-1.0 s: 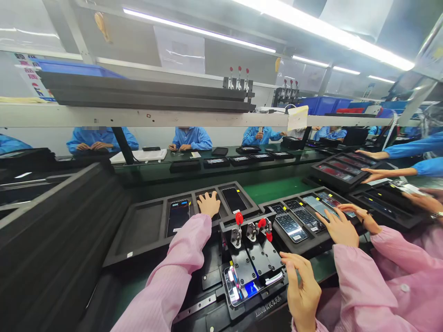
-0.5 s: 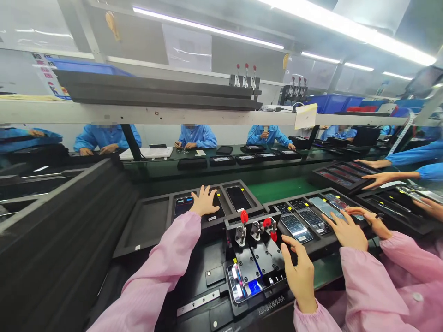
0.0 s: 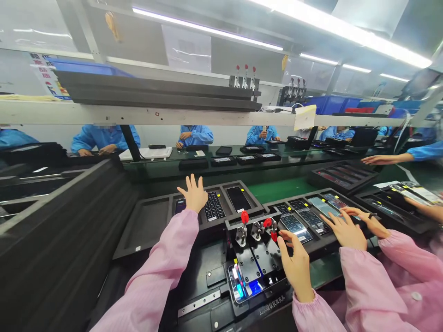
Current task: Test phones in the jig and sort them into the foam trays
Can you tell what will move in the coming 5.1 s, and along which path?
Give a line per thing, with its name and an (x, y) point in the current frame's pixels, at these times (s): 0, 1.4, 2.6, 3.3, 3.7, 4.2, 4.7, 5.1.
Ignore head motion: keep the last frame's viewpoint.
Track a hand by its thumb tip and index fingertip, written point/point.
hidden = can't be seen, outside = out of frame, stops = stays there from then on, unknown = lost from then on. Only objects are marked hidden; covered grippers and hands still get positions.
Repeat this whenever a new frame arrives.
smartphone with yellow tag: (253, 278) (253, 278) (163, 310) (146, 225) stops
smartphone with yellow tag: (181, 207) (181, 207) (181, 207) (181, 207) (180, 215) (168, 307) (184, 315) (184, 316)
black sliding phone cradle: (256, 283) (176, 323) (190, 315) stops
left hand: (207, 190)/(203, 177) outside/(114, 318) outside/(116, 320) unknown
right hand: (280, 239)/(281, 232) (206, 291)/(200, 280) outside/(140, 271) (143, 204)/(157, 196) (179, 210)/(185, 205) (175, 296)/(175, 294) (182, 311)/(181, 294) (182, 303)/(183, 266)

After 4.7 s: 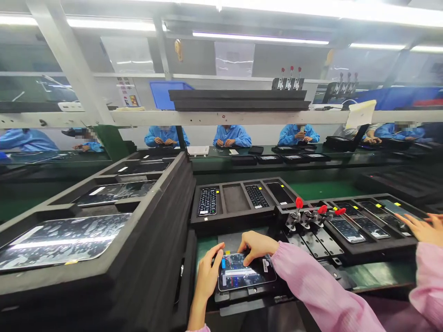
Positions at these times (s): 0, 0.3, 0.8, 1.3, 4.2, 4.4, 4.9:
smartphone with yellow tag: (246, 270) (247, 271) (272, 265) stops
black sliding phone cradle: (246, 277) (246, 277) (272, 272) (276, 271) stops
red-handled toggle clamp: (295, 214) (295, 214) (295, 214) (294, 227) stops
left hand: (222, 251)/(226, 245) (227, 252)/(231, 252) (258, 251)/(261, 260) (255, 245)/(258, 251) (246, 188)/(245, 178) (247, 228)/(243, 214) (245, 274)/(246, 258)
right hand: (245, 267)/(240, 256) (245, 261)/(241, 235) (298, 197)/(297, 191) (307, 245)/(304, 229) unknown

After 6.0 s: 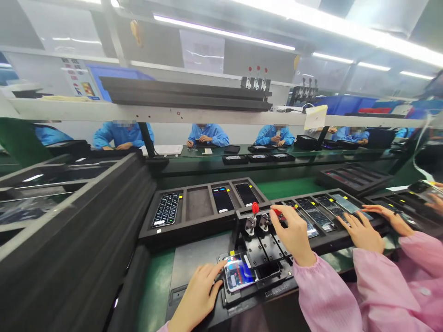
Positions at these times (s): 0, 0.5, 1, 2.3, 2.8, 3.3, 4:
red-handled toggle clamp: (269, 220) (265, 224) (265, 225) (265, 225) (266, 229) (267, 226) (268, 219)
left hand: (218, 281)/(228, 261) (215, 282)/(233, 258) (222, 210)/(227, 204) (253, 200)/(252, 193) (243, 186)/(242, 178) (247, 197)/(249, 193) (217, 279)/(226, 267)
right hand: (275, 214)/(273, 210) (274, 242)/(271, 239) (295, 247)/(291, 244) (277, 233)/(276, 224) (315, 254)/(306, 244) unknown

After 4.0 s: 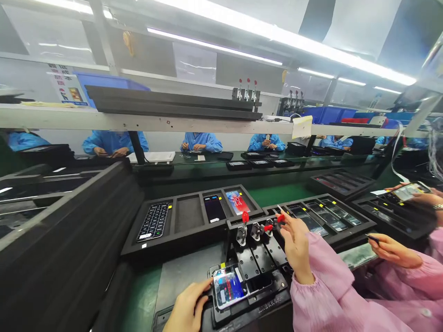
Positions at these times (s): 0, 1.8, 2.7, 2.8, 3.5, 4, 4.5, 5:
smartphone with yellow tag: (240, 282) (255, 278) (255, 278) (255, 278) (255, 275) (224, 290) (181, 219) (181, 219)
black sliding phone cradle: (242, 289) (257, 281) (257, 281) (257, 281) (257, 282) (226, 297) (206, 307) (184, 318)
red-handled toggle clamp: (275, 223) (271, 233) (271, 233) (271, 233) (272, 230) stops
left hand: (207, 298)/(217, 283) (243, 208)/(247, 208) (234, 195)/(237, 190) (227, 192)/(228, 187) (246, 324)/(235, 259) (203, 331)/(206, 271) unknown

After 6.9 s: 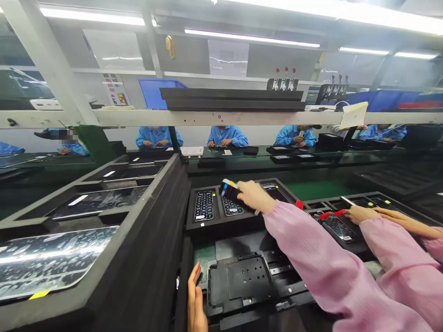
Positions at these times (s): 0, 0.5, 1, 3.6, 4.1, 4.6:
smartphone with yellow tag: (240, 196) (239, 279) (244, 280) hidden (267, 267) (267, 267)
left hand: (194, 285)/(198, 265) (202, 272)/(210, 259) (230, 258)/(229, 261) (269, 190)/(265, 184) (273, 189)/(266, 184) (265, 185)/(259, 175)
right hand: (237, 202)/(238, 197) (235, 279)/(230, 266) (246, 264)/(245, 238) outside/(423, 198) (418, 220)/(400, 210) unknown

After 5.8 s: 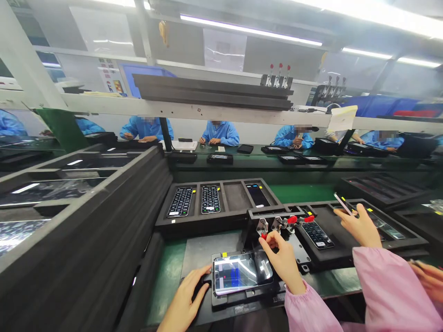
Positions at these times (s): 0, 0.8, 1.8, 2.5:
smartphone with yellow tag: (240, 272) (240, 273) (256, 270) (256, 270)
black sliding phone cradle: (241, 279) (241, 279) (257, 276) (257, 276)
red-handled toggle clamp: (263, 231) (263, 219) stops
left hand: (206, 284)/(213, 268) (210, 279)/(216, 270) (231, 276)/(235, 253) (226, 275)/(234, 253)
right hand: (262, 239)/(268, 246) (292, 232)/(296, 225) (286, 243)/(286, 239) (277, 235)/(283, 242)

